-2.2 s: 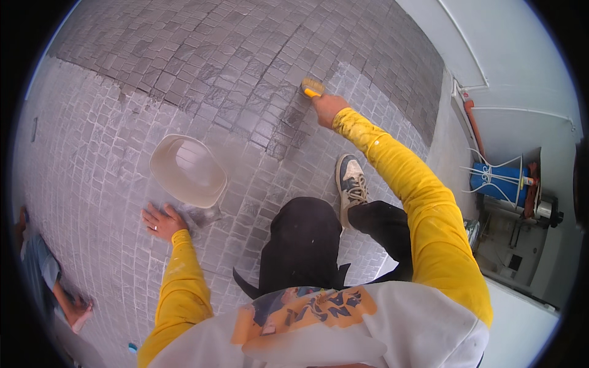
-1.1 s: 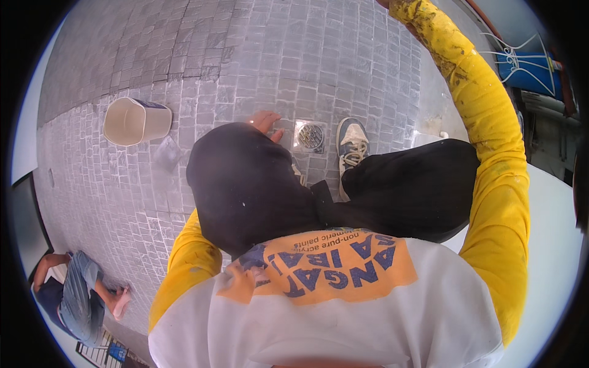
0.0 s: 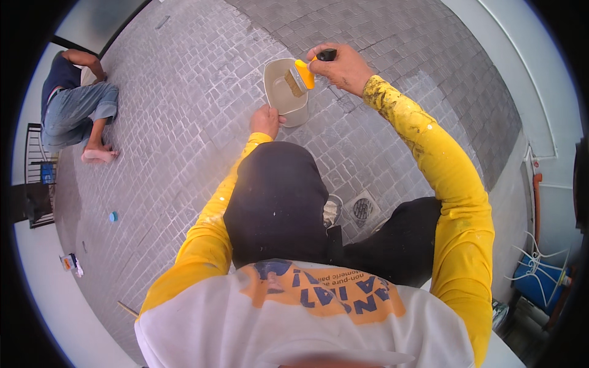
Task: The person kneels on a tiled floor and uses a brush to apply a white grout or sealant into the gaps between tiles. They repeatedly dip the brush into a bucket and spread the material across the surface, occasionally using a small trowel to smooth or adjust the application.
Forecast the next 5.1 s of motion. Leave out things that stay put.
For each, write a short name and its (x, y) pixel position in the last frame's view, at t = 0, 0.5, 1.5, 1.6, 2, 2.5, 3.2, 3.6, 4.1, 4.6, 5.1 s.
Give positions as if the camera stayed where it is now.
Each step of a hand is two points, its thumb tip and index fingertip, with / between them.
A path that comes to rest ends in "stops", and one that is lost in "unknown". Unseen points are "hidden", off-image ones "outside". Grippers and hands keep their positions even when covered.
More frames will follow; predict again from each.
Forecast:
yellow-handled paintbrush: (304, 74) (308, 110) (392, 118) (403, 115) (447, 83) (437, 81) (442, 77) (422, 77) (408, 86) (432, 69) (388, 101)
beige plastic bucket: (286, 91) (303, 108) stops
left hand: (273, 108)/(279, 112) (293, 132)/(298, 128) (215, 180)/(211, 171) (217, 191)/(213, 184) (185, 154)/(184, 153) (228, 126)/(224, 121) (225, 150)/(220, 146) (232, 148)/(227, 146) (234, 150)/(229, 146) (233, 154)/(231, 150) (235, 152)/(233, 150)
right hand: (311, 66)/(312, 61) (310, 112)/(313, 102) (419, 125)/(409, 118) (426, 118)/(418, 113) (450, 87)/(449, 82) (449, 80)/(447, 81) (444, 75)/(444, 73) (424, 77)/(423, 73) (416, 86)/(413, 83) (442, 64)/(441, 68) (389, 114)/(388, 107)

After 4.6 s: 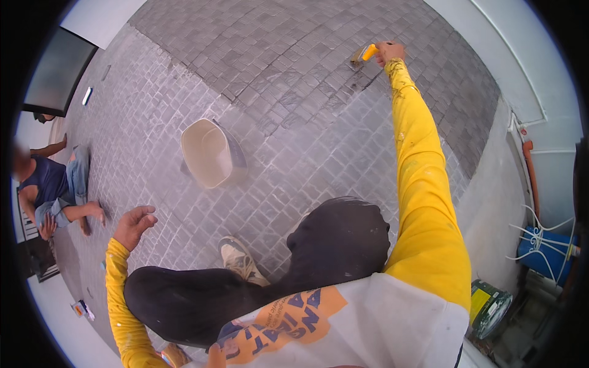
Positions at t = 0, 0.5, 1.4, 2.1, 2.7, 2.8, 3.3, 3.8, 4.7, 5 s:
yellow-handled paintbrush: (368, 52) (313, 110) (275, 120) (304, 107) (352, 99) (324, 120) (312, 145) (348, 111) (302, 107) (294, 108)
left hand: (152, 218)/(154, 211) (154, 216)/(156, 211) (167, 179)/(163, 174) (165, 183)/(162, 176) (164, 184)/(163, 175) (165, 186)/(164, 177) (164, 189)/(162, 181) stops
right hand: (379, 44)/(381, 48) (315, 125)/(314, 116) (279, 124)/(278, 119) (311, 94)/(310, 91) (348, 107)/(348, 99) (339, 117)/(337, 111) (326, 141)/(322, 133) (365, 90)/(367, 94) (315, 104)/(315, 94) (302, 120)/(304, 109)

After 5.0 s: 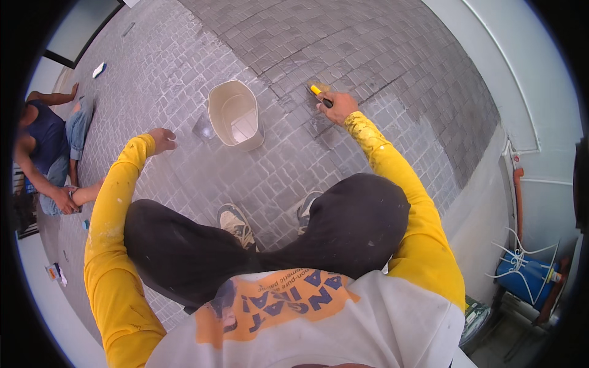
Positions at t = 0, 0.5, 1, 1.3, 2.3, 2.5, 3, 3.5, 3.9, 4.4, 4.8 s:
yellow-handled paintbrush: (317, 92) (349, 87) (395, 84) (338, 139) (336, 149) stops
small flat metal scraper: (204, 127) (209, 124) (208, 127) (191, 122) (319, 111) (325, 95) (316, 90) stops
left hand: (173, 146)/(170, 137) (212, 135)/(195, 119) (213, 140)/(193, 126) (187, 123)/(185, 130) (297, 188)/(295, 147) stops
right hand: (324, 103)/(326, 95) (348, 104)/(351, 95) (389, 93)/(395, 88) (337, 170)/(333, 154) (324, 112)/(317, 102) (327, 97)/(321, 91) (315, 87)/(309, 87) stops

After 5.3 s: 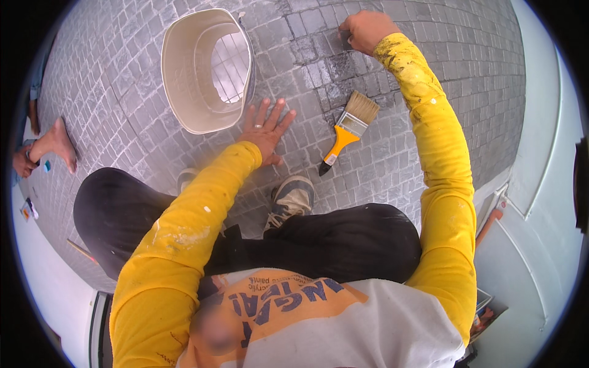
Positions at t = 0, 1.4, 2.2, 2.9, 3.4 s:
small flat metal scraper: (345, 39) (339, 67) stops
right hand: (358, 39)/(344, 28) (341, 79)/(347, 66) (341, 78)/(343, 62) (348, 78)/(350, 62) (348, 77)/(350, 62)

